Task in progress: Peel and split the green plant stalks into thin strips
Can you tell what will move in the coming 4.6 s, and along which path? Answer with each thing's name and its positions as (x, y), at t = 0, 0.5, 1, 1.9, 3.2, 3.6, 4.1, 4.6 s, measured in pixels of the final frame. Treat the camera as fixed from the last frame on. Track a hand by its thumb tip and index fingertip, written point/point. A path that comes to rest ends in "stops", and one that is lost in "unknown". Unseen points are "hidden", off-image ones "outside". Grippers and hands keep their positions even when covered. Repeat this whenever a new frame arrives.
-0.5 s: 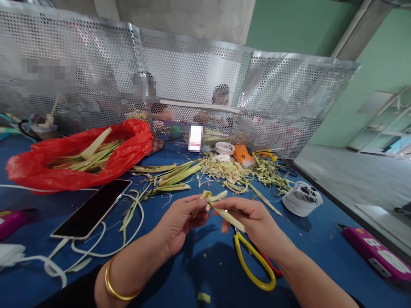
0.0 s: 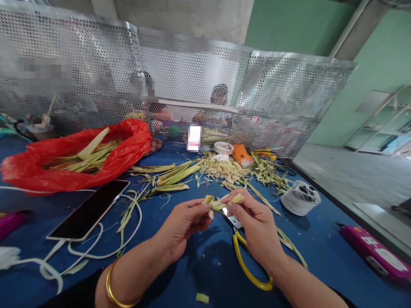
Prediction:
pale green plant stalk with split leaves: (214, 204) (216, 206) (216, 210) (225, 229) (212, 211) (205, 195) (199, 189) (192, 185)
left hand: (213, 205)/(215, 204) (220, 207)/(218, 203) (223, 214)/(221, 206) (220, 235)/(222, 246) (221, 211)/(215, 224) (210, 190)/(207, 205) (202, 183)/(199, 199) (197, 175)/(197, 187)
right hand: (228, 203)/(230, 218) (221, 206)/(222, 211) (220, 210)/(224, 220) (221, 204)/(224, 212) (210, 180)/(211, 186) (206, 184)/(212, 193) (205, 188)/(211, 198) (199, 191)/(204, 206)

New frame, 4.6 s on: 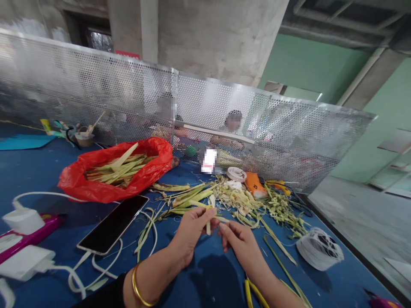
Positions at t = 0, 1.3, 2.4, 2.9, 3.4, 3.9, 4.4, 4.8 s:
pale green plant stalk with split leaves: (213, 216) (217, 220) (220, 222) (228, 229) (226, 239) (229, 245) (232, 245) (235, 248)
left hand: (220, 209)/(218, 219) (224, 217)/(218, 214) (223, 215)/(223, 215) (233, 227)/(227, 229) (233, 242)/(230, 247) (237, 246)/(232, 251) (236, 245)/(236, 257) (242, 247)/(240, 264)
right hand: (220, 224)/(221, 240) (211, 242)/(211, 264) (227, 228)/(232, 245) (229, 219)/(234, 232) (231, 220)/(235, 234) (229, 224)/(228, 212) (228, 226)/(234, 237) (230, 223)/(237, 234)

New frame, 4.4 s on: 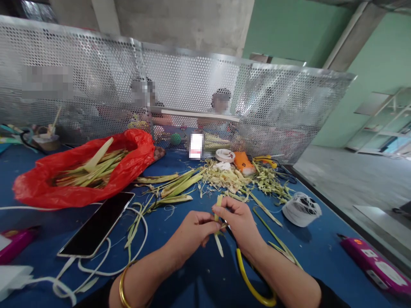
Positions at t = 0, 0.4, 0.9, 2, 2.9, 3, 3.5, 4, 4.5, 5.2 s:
pale green plant stalk with split leaves: (218, 224) (221, 226) (218, 221) (202, 198) (208, 210) (207, 209) (217, 216) (218, 220) (215, 223) (216, 228)
left hand: (222, 224)/(224, 234) (228, 224)/(227, 240) (219, 211)/(220, 232) (205, 197)/(208, 194) (212, 208)/(207, 205) (212, 207)/(206, 204) (220, 211)/(217, 227) (223, 215)/(218, 232) (217, 225)/(218, 231) (228, 237)/(212, 248)
right hand: (213, 208)/(220, 216) (215, 204)/(223, 213) (224, 196)/(219, 198) (231, 202)/(225, 217) (217, 213)/(220, 224) (219, 211)/(221, 222) (216, 206)/(222, 217) (218, 204)/(221, 213) (214, 207)/(219, 218) (213, 216)/(219, 225)

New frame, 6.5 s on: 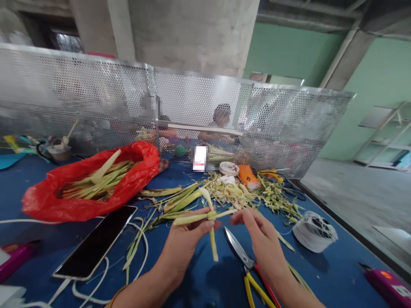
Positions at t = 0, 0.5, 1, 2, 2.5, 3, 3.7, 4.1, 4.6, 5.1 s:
pale green plant stalk with split leaves: (211, 216) (214, 226) (210, 220) (215, 226) (214, 226) (213, 225) (217, 231) (221, 240) (223, 245) (212, 218)
left hand: (218, 220)/(213, 209) (218, 229)/(212, 217) (215, 223)/(212, 212) (223, 229)/(220, 222) (216, 222)/(216, 223) (215, 217)/(217, 224) (221, 227)/(221, 229) (226, 238)/(224, 254) (233, 254)/(233, 266) (217, 221)/(214, 209)
right hand: (241, 209)/(232, 222) (215, 244)/(220, 262) (216, 239)/(218, 251) (220, 232)/(220, 246) (222, 236)/(225, 250) (220, 236)/(221, 249) (222, 223)/(223, 227) (221, 229)/(219, 222) (221, 233)/(223, 243) (211, 240)/(215, 254)

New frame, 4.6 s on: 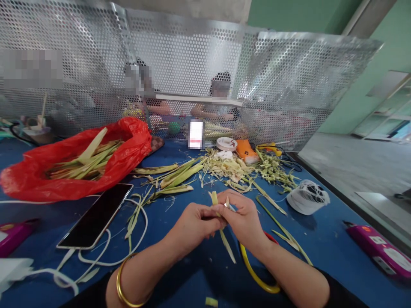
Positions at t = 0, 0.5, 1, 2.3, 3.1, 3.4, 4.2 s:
pale green plant stalk with split leaves: (218, 214) (207, 191) (206, 194) (208, 198) (206, 204) (208, 208) (202, 194)
left hand: (228, 221)/(227, 231) (211, 193)/(209, 182) (209, 194)/(208, 186) (215, 200)/(210, 204) (217, 202)/(212, 204) (217, 199)/(215, 211) (207, 189)/(206, 196)
right hand: (216, 204)/(218, 213) (205, 210)/(210, 222) (204, 216)/(211, 232) (220, 201)/(221, 208) (212, 203)/(210, 201) (218, 204)/(211, 209) (225, 191)/(231, 169)

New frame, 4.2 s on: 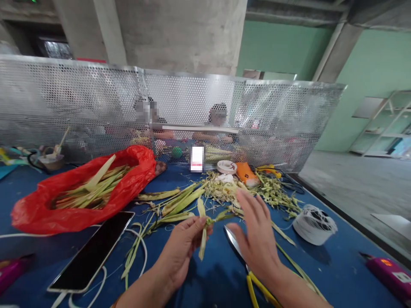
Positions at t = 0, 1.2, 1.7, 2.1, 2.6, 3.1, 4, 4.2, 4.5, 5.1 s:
pale green plant stalk with split leaves: (206, 223) (210, 231) (211, 226) (215, 228) (219, 226) (207, 222) (210, 227) stops
left hand: (211, 218)/(210, 225) (221, 230)/(217, 228) (216, 224)/(216, 227) (217, 223)/(222, 232) (217, 232)/(218, 226) (213, 225)/(207, 221) (220, 231)/(215, 234) (221, 233)/(216, 238) (222, 237)/(214, 240) (221, 236)/(215, 242)
right hand: (229, 221)/(233, 197) (221, 224)/(222, 226) (229, 214)/(228, 207) (218, 227)/(216, 227) (223, 226)/(220, 236) (220, 231)/(222, 231) (213, 243)/(221, 244) (213, 246)/(220, 246) (215, 247)/(219, 244) (217, 240)/(223, 245)

